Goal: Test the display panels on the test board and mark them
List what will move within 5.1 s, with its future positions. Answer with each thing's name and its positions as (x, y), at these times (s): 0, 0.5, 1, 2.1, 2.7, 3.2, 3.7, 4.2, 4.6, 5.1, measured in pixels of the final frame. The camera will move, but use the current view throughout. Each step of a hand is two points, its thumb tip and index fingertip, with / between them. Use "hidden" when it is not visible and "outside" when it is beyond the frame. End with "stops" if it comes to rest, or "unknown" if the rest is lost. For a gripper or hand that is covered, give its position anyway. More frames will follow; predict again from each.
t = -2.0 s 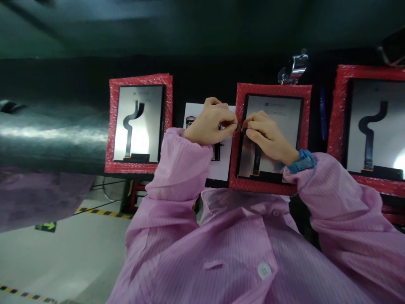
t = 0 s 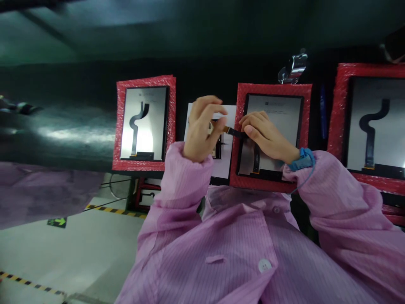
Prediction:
display panel with black flex cable: (270, 137) (270, 137) (270, 137) (229, 130) (241, 114) (254, 117) (251, 119) (252, 120) (253, 121) (251, 119)
clear protective film: hidden hidden hidden hidden hidden hidden hidden hidden (301, 87) (301, 160)
left hand: (224, 117)/(227, 119) (223, 156)/(220, 144) (225, 158)/(220, 144) unknown
right hand: (245, 127)/(240, 134) (271, 113)/(258, 117) (300, 144)/(298, 138) (238, 168)/(241, 135) (257, 157)/(263, 121) (241, 162)/(289, 89) (249, 148)/(243, 127) (353, 98)/(367, 62) (343, 119)/(325, 128) (334, 211)/(319, 211)

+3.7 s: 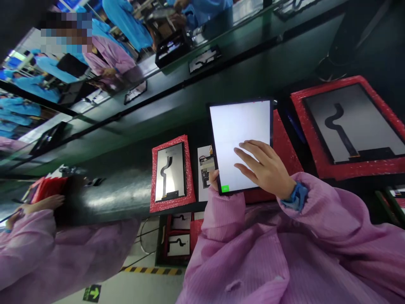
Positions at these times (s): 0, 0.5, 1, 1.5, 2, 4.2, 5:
display panel with black flex cable: (242, 146) (243, 147) (244, 147) (241, 146) hidden (244, 145) (264, 145)
clear protective film: hidden hidden (249, 126) (271, 164) (244, 147) hidden hidden
left hand: (224, 161)/(235, 151) (213, 167)/(224, 151) (213, 167)/(222, 151) (216, 162)/(223, 149) unknown
right hand: (238, 166)/(231, 154) (279, 123)/(281, 104) (276, 135)/(276, 142) (302, 194)/(297, 198) (220, 122)/(231, 125) (261, 109)/(259, 99) (267, 123)/(248, 124)

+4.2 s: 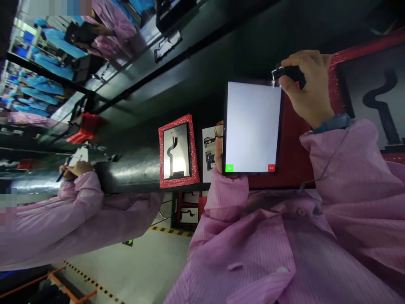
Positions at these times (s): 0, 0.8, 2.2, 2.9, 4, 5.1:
display panel with black flex cable: (252, 127) (275, 126) (297, 135) (276, 135) stops
orange test ribbon cable: hidden (225, 128) (225, 128) (225, 128) (222, 141) (225, 138)
right hand: (277, 79)/(277, 66) (284, 96)/(259, 100) (301, 105)/(294, 88) (292, 122)/(290, 102) (239, 138)/(243, 144) (240, 144)/(240, 147)

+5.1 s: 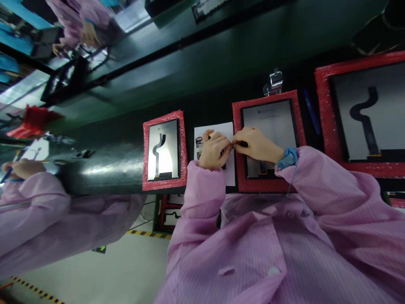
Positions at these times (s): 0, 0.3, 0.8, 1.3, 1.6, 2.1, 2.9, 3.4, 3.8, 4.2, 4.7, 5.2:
display panel with black flex cable: (270, 139) (270, 139) (270, 139) (271, 136) (277, 136) (176, 142) (163, 152) stops
red bubble-wrap sleeve: (270, 142) (270, 142) (270, 142) (269, 139) (275, 136) (178, 146) (163, 155) stops
display panel with black flex cable: (371, 112) (371, 112) (371, 112) (371, 112) (371, 112) (371, 112) (371, 112) (371, 112) (376, 125) (341, 139) (269, 142) (267, 141)
red bubble-wrap sleeve: (368, 115) (368, 115) (368, 115) (368, 115) (368, 115) (368, 115) (368, 115) (368, 115) (376, 128) (337, 148) (269, 147) (267, 146)
orange test ribbon cable: (219, 139) (219, 139) (210, 120) (210, 120) (210, 120) (210, 120) (210, 120) (210, 120) (210, 120) (210, 120) (210, 120) (209, 117)
left hand: (228, 144)/(228, 151) (229, 145)/(229, 151) (242, 158)/(219, 134) (261, 173)/(239, 148) (251, 166)/(224, 145) (165, 163)/(162, 158) (168, 159)/(163, 153) (331, 166)/(322, 146) (353, 143)/(337, 133) (333, 158)/(311, 146) (240, 153)/(234, 143) (212, 124)/(209, 115)
right hand: (235, 146)/(235, 149) (233, 146)/(235, 148) (279, 95)/(279, 92) (298, 80)/(293, 82) (320, 56)/(314, 72) (262, 99)/(261, 98) (290, 160)/(286, 146) (328, 166)/(334, 159) (345, 168)/(335, 166) (346, 180)/(378, 166) (292, 162)/(289, 154) (308, 140)/(315, 128)

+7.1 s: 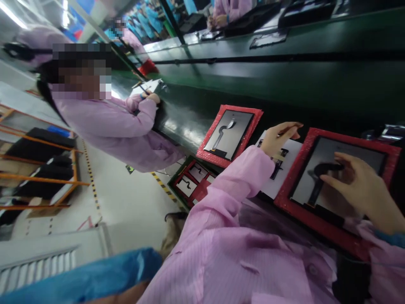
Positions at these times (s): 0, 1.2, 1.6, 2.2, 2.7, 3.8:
orange test ribbon cable: (288, 130) (293, 150) (293, 150) (292, 157) (294, 152) (289, 152)
left hand: (297, 127)/(302, 128) (302, 158)/(299, 164) (303, 158)/(299, 164) (304, 164)/(296, 167) (300, 153)/(299, 154) (284, 184)/(288, 175)
right hand: (323, 172)/(332, 154) (310, 164)/(305, 168) (309, 164)/(304, 168) (307, 166)/(301, 169) (321, 161)/(311, 161) (366, 199)/(366, 191)

